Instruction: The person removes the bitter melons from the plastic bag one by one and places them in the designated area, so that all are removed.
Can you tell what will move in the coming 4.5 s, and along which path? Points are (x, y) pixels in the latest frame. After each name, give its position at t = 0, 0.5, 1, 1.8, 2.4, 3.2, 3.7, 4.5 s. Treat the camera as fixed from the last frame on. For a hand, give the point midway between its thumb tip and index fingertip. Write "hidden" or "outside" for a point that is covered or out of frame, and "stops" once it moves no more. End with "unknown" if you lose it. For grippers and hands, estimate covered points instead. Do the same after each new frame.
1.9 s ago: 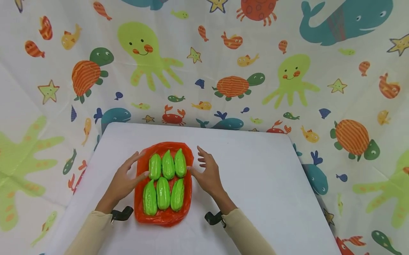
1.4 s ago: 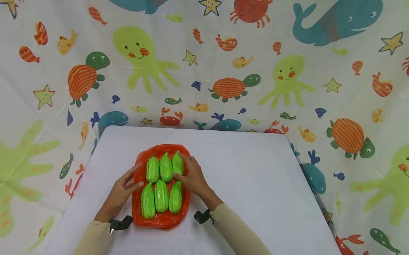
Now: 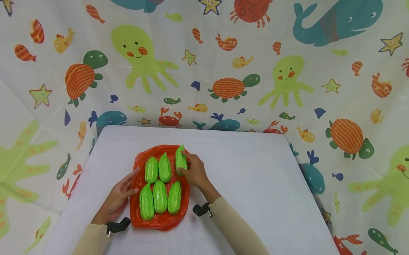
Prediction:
green bitter melon: (181, 160) (195, 155) (199, 160) stops
green bitter melon: (174, 198) (174, 198) (174, 198) (174, 198) (174, 198) (174, 197) (174, 198) (180, 185)
right hand: (176, 160) (191, 155) (196, 158) (197, 159) (192, 165) (171, 191) (168, 196) (176, 183)

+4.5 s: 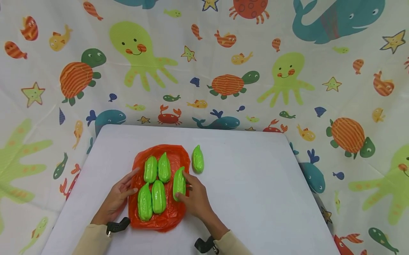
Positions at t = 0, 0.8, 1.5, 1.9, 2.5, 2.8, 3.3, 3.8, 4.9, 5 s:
green bitter melon: (180, 184) (204, 163) (213, 159) stops
right hand: (175, 182) (200, 161) (210, 157) (210, 157) (210, 155) (203, 159) (181, 175) (160, 192) (153, 196) (155, 194)

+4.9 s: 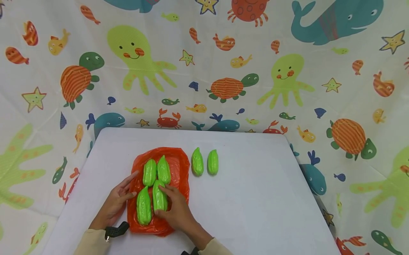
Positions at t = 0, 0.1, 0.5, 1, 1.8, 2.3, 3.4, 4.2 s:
green bitter melon: (160, 197) (161, 195) (172, 184) (193, 166) (219, 156) (229, 157) (231, 162) (231, 161)
right hand: (152, 199) (153, 197) (165, 184) (187, 167) (215, 156) (225, 157) (227, 159) (207, 154)

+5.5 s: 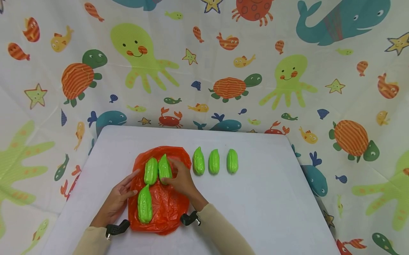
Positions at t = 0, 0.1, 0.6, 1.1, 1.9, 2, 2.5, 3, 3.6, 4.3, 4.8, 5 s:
green bitter melon: (165, 169) (165, 169) (166, 169) (170, 164) (193, 156) (196, 156) (213, 156) (229, 155) (244, 155) (248, 160) stops
right hand: (160, 168) (159, 169) (159, 170) (165, 165) (189, 157) (193, 157) (210, 157) (226, 157) (243, 156) (247, 161) stops

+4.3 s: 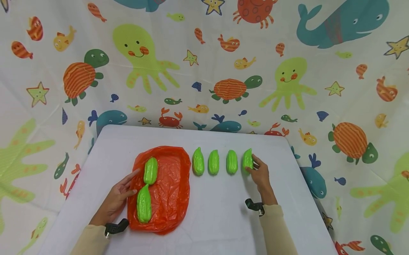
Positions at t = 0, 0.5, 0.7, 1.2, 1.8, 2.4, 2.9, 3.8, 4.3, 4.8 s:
green bitter melon: (144, 205) (144, 205) (144, 205) (144, 205) (144, 205) (144, 205) (144, 205) (145, 203) (151, 198) (172, 181)
right hand: (247, 162) (247, 162) (247, 159) (236, 156) (207, 161) (173, 174) (149, 190) (135, 205) (142, 198) (165, 181)

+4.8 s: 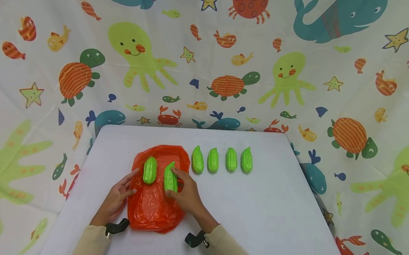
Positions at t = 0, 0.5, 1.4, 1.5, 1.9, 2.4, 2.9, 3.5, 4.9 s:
green bitter melon: (171, 180) (193, 167) (231, 155) (232, 155) (247, 152) (258, 152) (260, 156) (260, 160) (257, 160)
right hand: (164, 180) (188, 168) (227, 155) (230, 154) (245, 150) (257, 150) (259, 154) (258, 157) (208, 145)

